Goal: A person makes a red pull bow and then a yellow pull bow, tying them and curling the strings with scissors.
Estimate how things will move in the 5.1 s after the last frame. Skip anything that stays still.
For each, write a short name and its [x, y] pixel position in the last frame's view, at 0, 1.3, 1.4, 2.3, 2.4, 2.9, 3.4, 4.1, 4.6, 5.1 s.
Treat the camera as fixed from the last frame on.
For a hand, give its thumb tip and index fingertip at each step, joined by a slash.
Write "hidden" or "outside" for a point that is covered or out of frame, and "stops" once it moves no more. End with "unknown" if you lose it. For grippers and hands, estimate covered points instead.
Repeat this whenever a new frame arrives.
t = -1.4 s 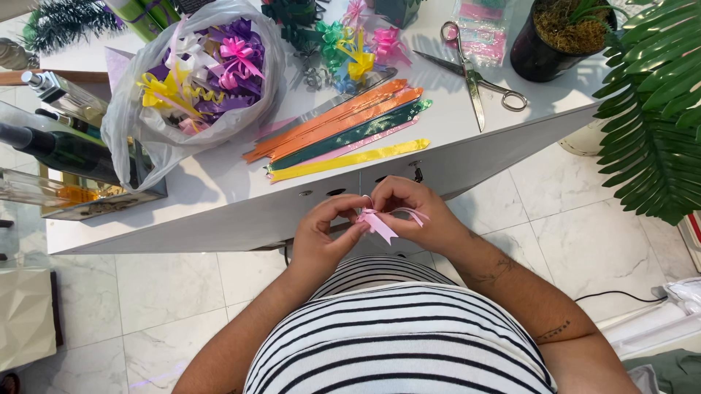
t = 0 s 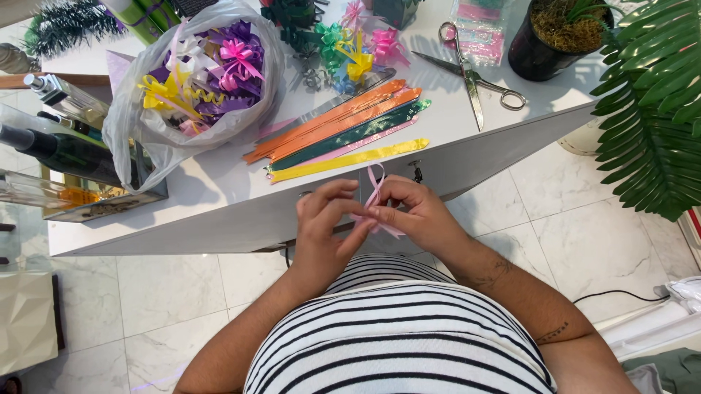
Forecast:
light pink pull bow: [375, 212] [369, 208] [370, 211] [398, 230] [391, 232] [401, 225] [391, 229] [380, 207] [377, 207] [370, 215]
left hand: [375, 222]/[364, 214] [357, 211]/[357, 209] [358, 213]/[357, 212] [386, 228]/[383, 225] [387, 222]/[384, 223] [395, 227]/[391, 224] [397, 217]/[392, 210] [361, 189]/[364, 195] [348, 189]/[348, 196] [341, 196]/[340, 204]
right hand: [369, 211]/[376, 216] [387, 214]/[399, 213] [383, 212]/[390, 212] [386, 205]/[385, 200] [386, 204]/[383, 201] [423, 193]/[423, 190] [413, 201]/[383, 188] [448, 219]/[444, 228] [446, 231]/[450, 246] [444, 237]/[449, 257]

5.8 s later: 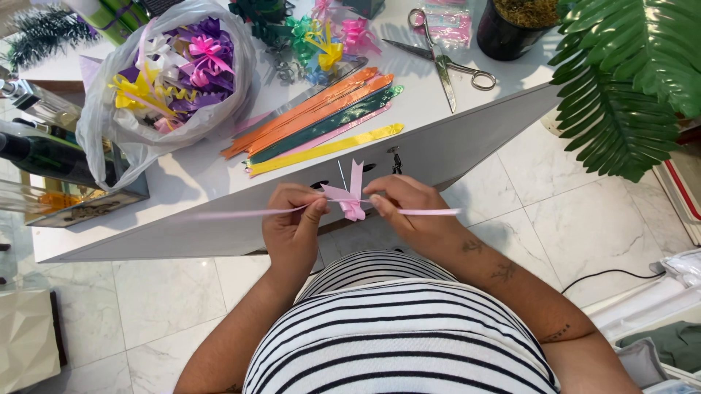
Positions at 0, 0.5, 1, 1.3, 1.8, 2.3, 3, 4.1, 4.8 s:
light pink pull bow: [350, 205] [343, 197] [343, 211] [347, 211] [315, 185] [301, 176] [297, 167] [329, 182] [335, 209]
metal scissors: [439, 59] [439, 59] [439, 59] [439, 59] [439, 59] [433, 60] [462, 45] [362, 172] [413, 206]
left hand: [324, 198]/[320, 200] [352, 211]/[336, 184] [359, 227]/[341, 181] [354, 223]/[346, 199] [318, 188]/[304, 170] [300, 182]/[292, 175] [297, 173]/[291, 156] [330, 183]/[323, 180] [342, 216]/[329, 207]
right hand: [377, 191]/[361, 188] [357, 198]/[359, 199] [349, 213]/[351, 211] [355, 212]/[355, 213] [455, 137]/[423, 144] [434, 69]/[445, 63] [464, 44]/[471, 42] [338, 190]/[363, 166] [423, 220]/[400, 217]

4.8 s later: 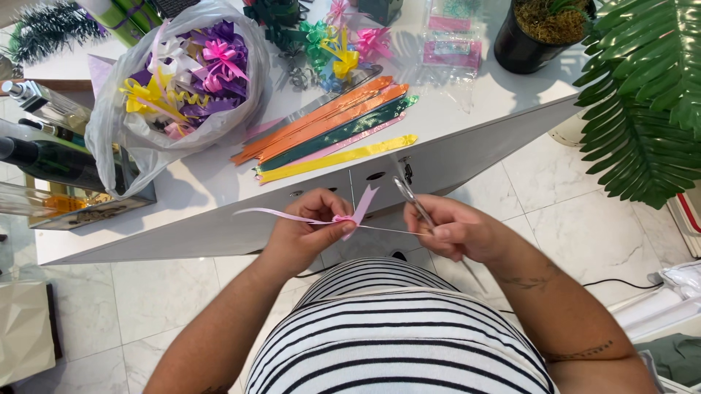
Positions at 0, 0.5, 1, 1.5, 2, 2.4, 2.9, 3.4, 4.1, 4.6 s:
light pink pull bow: [347, 221] [310, 241] [329, 211] [341, 210] [347, 212] [341, 206] [337, 208] [344, 212] [326, 219] [264, 194]
metal scissors: [429, 222] [539, 209] [381, 226] [393, 208] [367, 210] [365, 213] [361, 213] [358, 215] [378, 222] [489, 191]
left hand: [355, 228]/[341, 218] [307, 245]/[300, 244] [333, 225]/[323, 194] [343, 219]/[337, 177] [345, 219]/[339, 205] [344, 223]/[337, 191] [338, 222]/[326, 190] [335, 225]/[341, 200] [327, 220]/[324, 215] [255, 193]/[261, 195]
right hand: [438, 236]/[413, 231] [572, 184]/[507, 185] [371, 236]/[384, 218] [374, 203]/[388, 192] [340, 213]/[361, 203] [341, 220]/[358, 209] [340, 220]/[356, 211] [333, 222]/[351, 215] [371, 213]/[369, 220] [535, 163]/[483, 180]

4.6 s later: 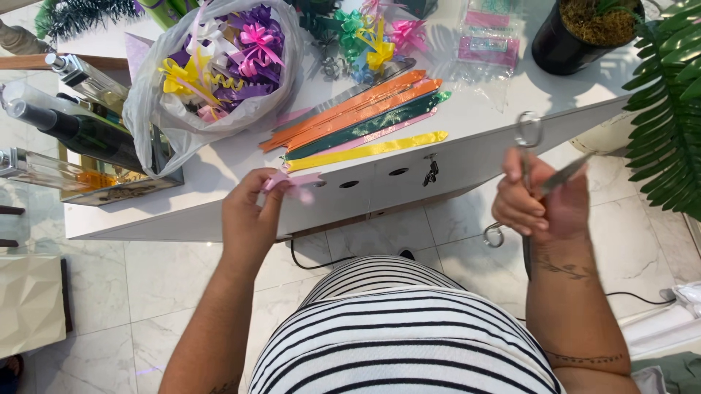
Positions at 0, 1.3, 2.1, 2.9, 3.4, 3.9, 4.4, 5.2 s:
light pink pull bow: [287, 183] [398, 160] [390, 148] [351, 56] [362, 11] stops
yellow pull bow: [367, 151] [367, 151] [367, 151] [367, 151] [367, 151] [377, 136] [360, 130] [343, 169]
metal scissors: [532, 193] [449, 145] [448, 138] [445, 176] [472, 157] [493, 60] [482, 58] [484, 59]
left hand: [282, 181]/[287, 183] [404, 168]/[403, 134] [404, 148]/[400, 114] [358, 63]/[355, 26] [368, 45]/[359, 6] [380, 162]/[386, 149] [366, 156]/[367, 151] [300, 225]/[307, 222]
right hand: [579, 167]/[518, 181] [417, 163]/[420, 135] [422, 151]/[424, 131] [426, 186]/[426, 177] [454, 175]/[451, 133] [494, 50]/[501, 9] [463, 69]/[471, 41] [410, 133]/[414, 141]

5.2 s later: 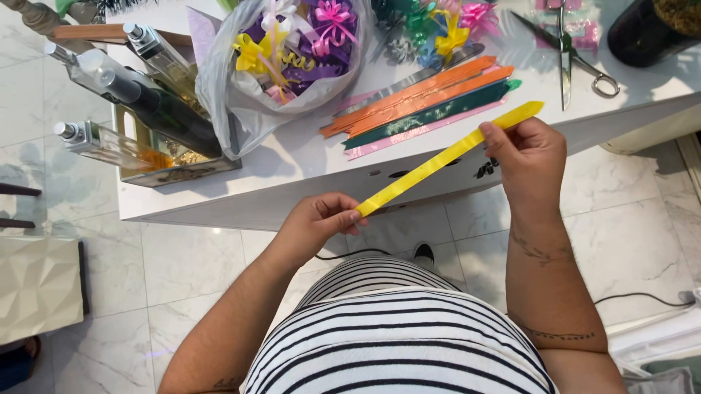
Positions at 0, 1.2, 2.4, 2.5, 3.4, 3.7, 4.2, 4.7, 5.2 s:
yellow pull bow: [449, 156] [356, 226] [353, 234] [354, 229] [412, 197] [436, 185] [455, 176] [458, 191] [464, 200]
left hand: [360, 215]/[366, 212] [359, 241]/[358, 236] [355, 237]/[352, 248] [357, 235]/[353, 244] [399, 204]/[405, 204] [427, 191]/[428, 192] [445, 181]/[449, 174] [444, 189]/[439, 184] [443, 204]/[437, 200]
right hand: [485, 123]/[485, 131] [372, 223]/[370, 202] [366, 242]/[358, 227] [366, 235]/[358, 223] [413, 202]/[409, 203] [441, 187]/[434, 190] [457, 180]/[451, 179] [452, 171]/[444, 169] [462, 137]/[457, 131]

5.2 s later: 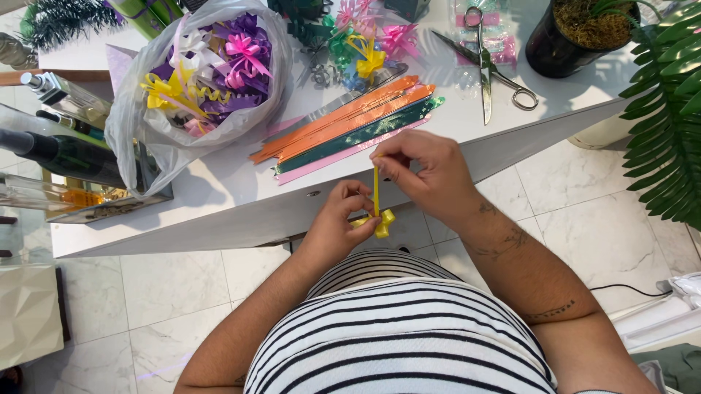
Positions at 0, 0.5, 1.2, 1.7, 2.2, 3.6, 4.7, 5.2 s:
yellow pull bow: [380, 222] [364, 234] [344, 257] [321, 263] [323, 275] [344, 190] [352, 221] [348, 283]
left hand: [379, 221]/[374, 218] [364, 233]/[359, 229] [346, 245]/[342, 243] [324, 252]/[321, 252] [323, 267]/[321, 266] [337, 197]/[335, 195] [341, 222]/[339, 225] [343, 276]/[343, 276]
right hand: [375, 160]/[370, 154] [402, 115]/[398, 119] [324, 229]/[348, 237] [301, 227]/[321, 236] [316, 216]/[325, 230] [329, 239]/[327, 234] [373, 231]/[381, 190] [342, 259]/[326, 254]

